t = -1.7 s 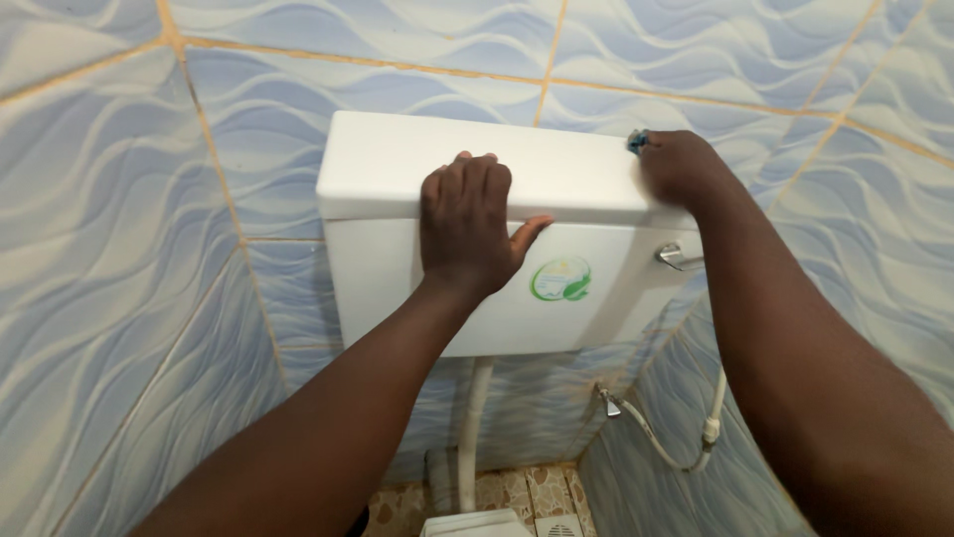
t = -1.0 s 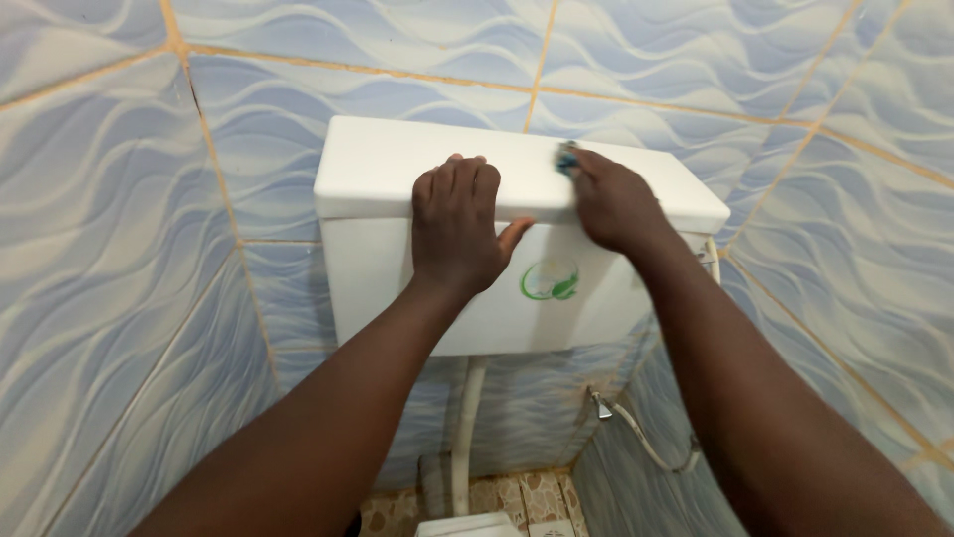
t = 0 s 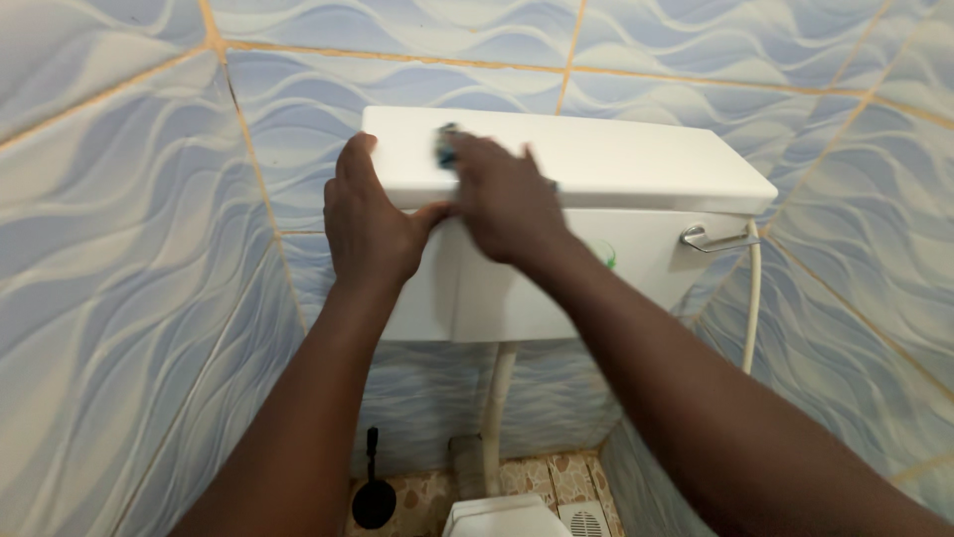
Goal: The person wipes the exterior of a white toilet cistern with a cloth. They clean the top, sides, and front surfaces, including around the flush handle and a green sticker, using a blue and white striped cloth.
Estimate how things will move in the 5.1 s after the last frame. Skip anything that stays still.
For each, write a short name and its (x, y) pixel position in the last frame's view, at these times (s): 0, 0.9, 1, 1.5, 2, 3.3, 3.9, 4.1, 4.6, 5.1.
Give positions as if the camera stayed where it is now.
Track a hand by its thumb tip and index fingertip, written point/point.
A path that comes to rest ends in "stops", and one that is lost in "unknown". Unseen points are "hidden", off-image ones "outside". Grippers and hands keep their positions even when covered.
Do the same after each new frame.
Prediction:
blue and white striped cloth: (449, 148) (372, 110) (354, 113) (382, 169) (506, 181) (544, 177) (690, 160) (564, 150) (697, 162) (583, 129)
left hand: (448, 213)/(370, 145) (449, 211)/(351, 147) (450, 211)/(345, 143) (417, 250)/(350, 122) (442, 214)/(374, 146) (535, 221)/(495, 169) (538, 218)/(493, 166) (540, 218)/(496, 161) stops
right hand: (474, 170)/(464, 143) (392, 121)/(391, 124) (369, 119)/(360, 111) (389, 198)/(368, 155) (514, 217)/(505, 171) (559, 199)/(556, 169) (696, 164)/(692, 158) (586, 161)/(578, 150) (710, 171)/(703, 156) (598, 139)/(602, 143)

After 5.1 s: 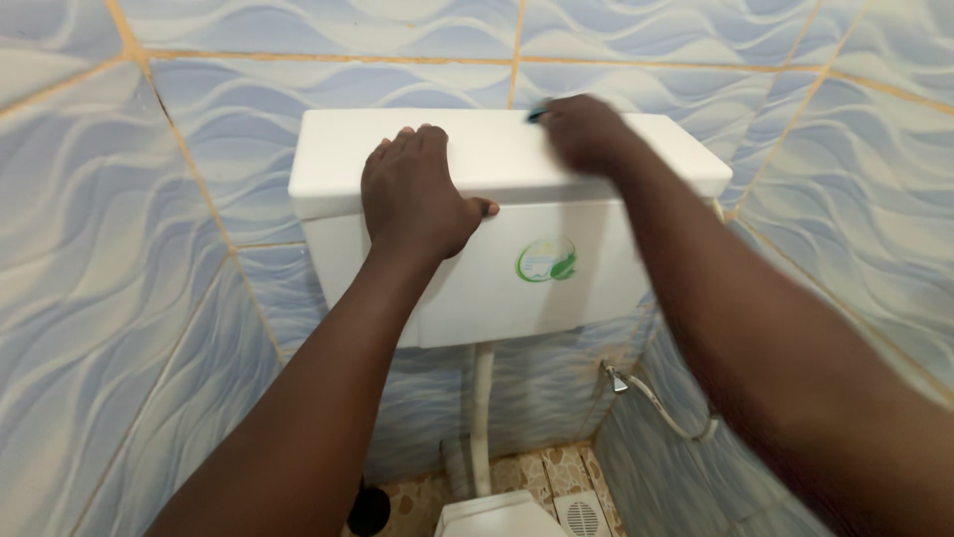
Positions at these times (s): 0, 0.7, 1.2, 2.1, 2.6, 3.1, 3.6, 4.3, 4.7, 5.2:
blue and white striped cloth: (537, 113) (561, 243) (401, 290) (433, 261) (547, 323) (489, 334) (463, 324) (524, 261) (565, 289) (590, 282)
left hand: (496, 206)/(440, 152) (448, 150)/(427, 143) (441, 156)/(419, 145) (444, 159)/(417, 152) (452, 161)/(423, 154) (479, 196)/(445, 142) (473, 223)/(467, 141) (476, 227)/(469, 144) (480, 226)/(470, 142) (558, 218)/(520, 135)
right hand: (553, 123)/(558, 127) (545, 248)/(564, 236) (409, 304)/(416, 281) (420, 286)/(425, 266) (547, 319)/(558, 311) (517, 323)/(520, 324) (498, 308)/(491, 306) (553, 244)/(556, 248) (599, 259)/(612, 264) (618, 264)/(627, 260)

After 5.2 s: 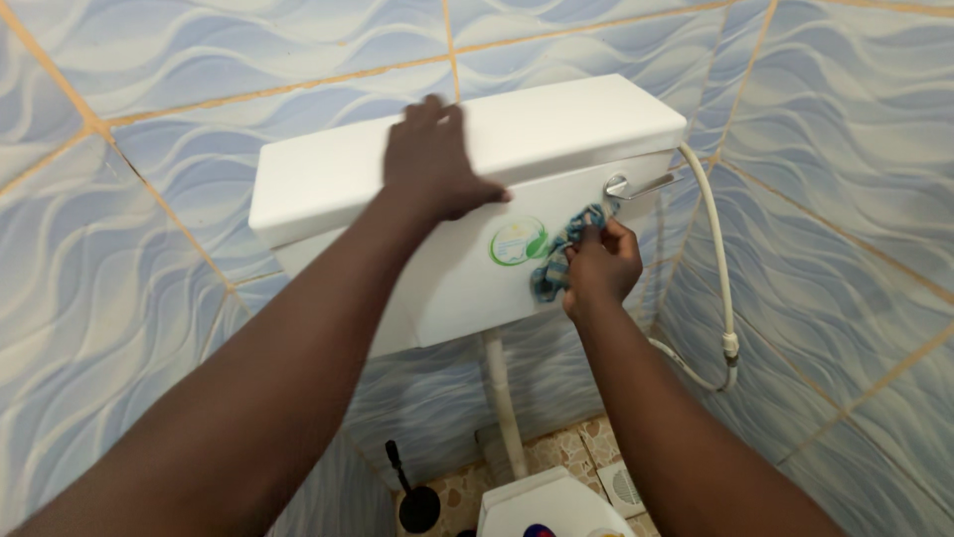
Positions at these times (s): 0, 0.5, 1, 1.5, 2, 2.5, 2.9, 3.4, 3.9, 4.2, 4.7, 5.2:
blue and white striped cloth: (563, 254) (562, 262) (602, 236) (573, 310) (605, 278) (527, 266) (513, 245) (519, 261) (389, 346) (341, 349) (382, 272) (315, 256)
left hand: (504, 198)/(450, 124) (586, 184)/(542, 114) (587, 181)/(538, 111) (592, 179)/(538, 107) (590, 180)/(541, 110) (586, 168)/(534, 112) (576, 125)/(534, 116) (509, 114)/(510, 90) (389, 326)/(386, 321) (346, 335)/(340, 340) (377, 268)/(363, 270) (324, 262)/(304, 257)
right hand: (588, 230)/(596, 224) (586, 235)/(598, 234) (638, 199)/(653, 194) (595, 286)/(612, 281) (623, 256)/(645, 250) (550, 246)/(571, 238) (528, 239)/(532, 216) (540, 236)/(539, 230) (421, 246)/(421, 222) (338, 117)/(351, 100) (355, 133)/(376, 130) (353, 137)/(374, 133)

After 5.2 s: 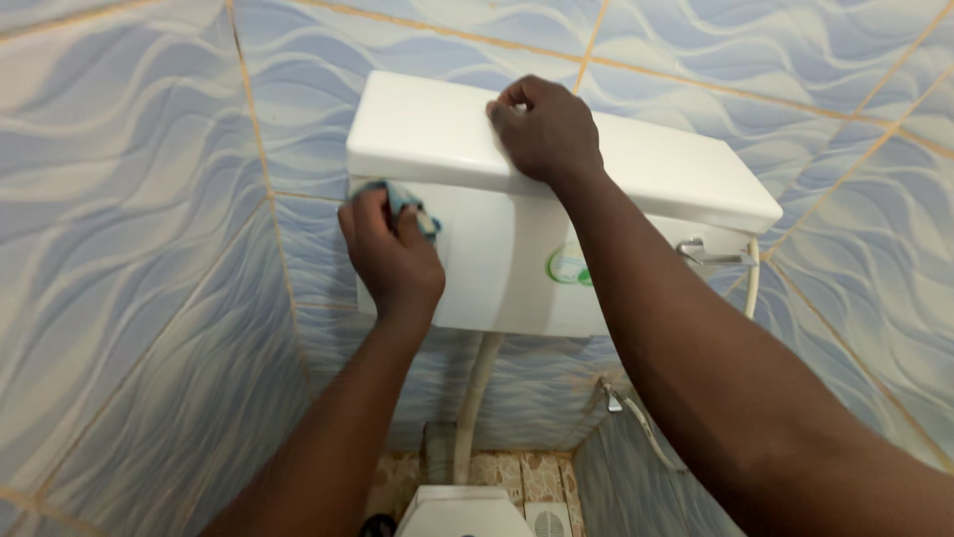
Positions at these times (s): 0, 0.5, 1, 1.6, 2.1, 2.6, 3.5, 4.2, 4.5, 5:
blue and white striped cloth: (402, 206) (396, 299) (444, 286) (452, 303) (446, 330) (406, 123) (444, 92) (439, 95) (433, 98) (420, 101)
left hand: (408, 216)/(392, 203) (385, 285)/(372, 285) (440, 291)/(434, 283) (452, 311)/(461, 298) (420, 295)/(434, 289) (460, 137)/(443, 112) (524, 108)/(480, 92) (509, 120)/(474, 89) (515, 132)/(469, 95) (535, 134)/(454, 97)
right hand: (492, 109)/(508, 113) (498, 108)/(513, 113) (499, 110)/(511, 112) (508, 110)/(515, 113) (515, 104)/(519, 108) (524, 104)/(528, 108) (575, 85)/(569, 87) (585, 81)/(576, 86) stops

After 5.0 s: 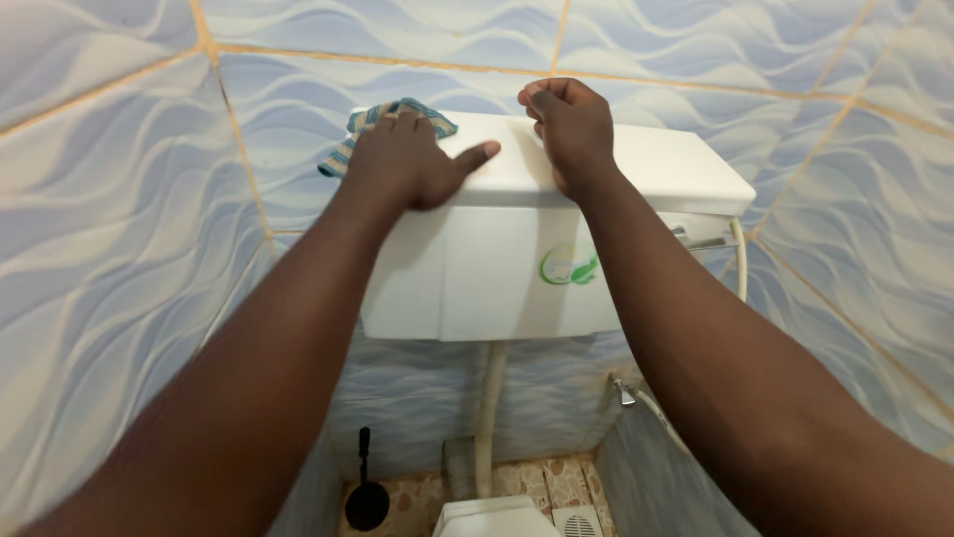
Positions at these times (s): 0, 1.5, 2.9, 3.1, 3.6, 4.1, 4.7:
blue and white striped cloth: (388, 131) (429, 171) (469, 127) (460, 161) (467, 128) (490, 144) (523, 126)
left hand: (495, 148)/(420, 122) (541, 210)/(459, 149) (519, 149)/(504, 151) (514, 186)/(497, 148) (506, 152)/(500, 147) (536, 168)/(525, 137) (558, 154)/(552, 140)
right hand: (537, 93)/(529, 96) (538, 93)/(532, 97) (547, 92)/(543, 94) (554, 92)/(549, 95) (585, 82)/(577, 75) (589, 136)/(608, 124) (589, 134)/(609, 122)

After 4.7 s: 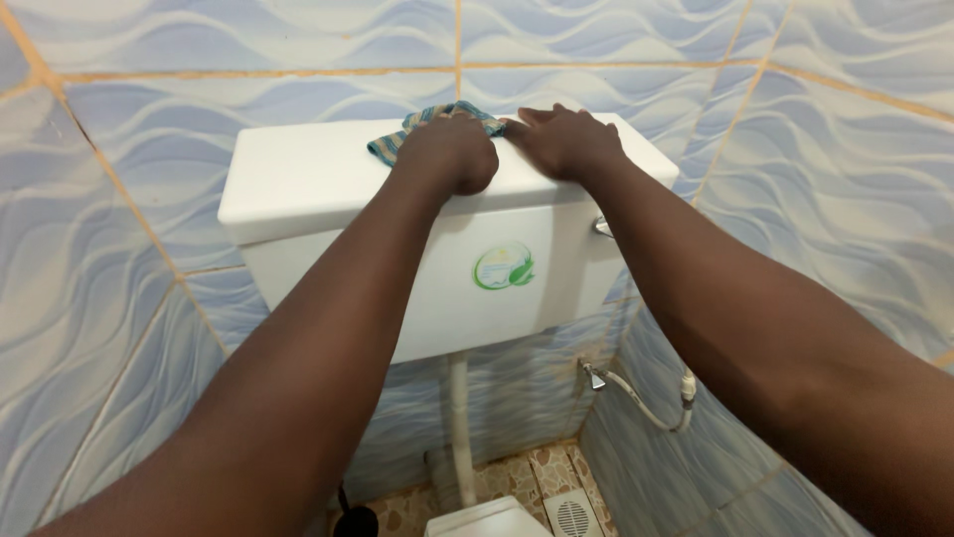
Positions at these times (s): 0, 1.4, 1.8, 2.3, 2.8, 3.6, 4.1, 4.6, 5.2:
blue and white striped cloth: (432, 127) (367, 160) (240, 174) (382, 163) (446, 157) (331, 143) (315, 168) (290, 163) (271, 144)
left hand: (472, 152)/(467, 136) (418, 177)/(408, 142) (302, 179)/(283, 150) (442, 180)/(421, 139) (499, 177)/(488, 140) (375, 165)/(369, 149) (373, 177)/(359, 149) (348, 178)/(336, 150) (309, 159)/(295, 144)

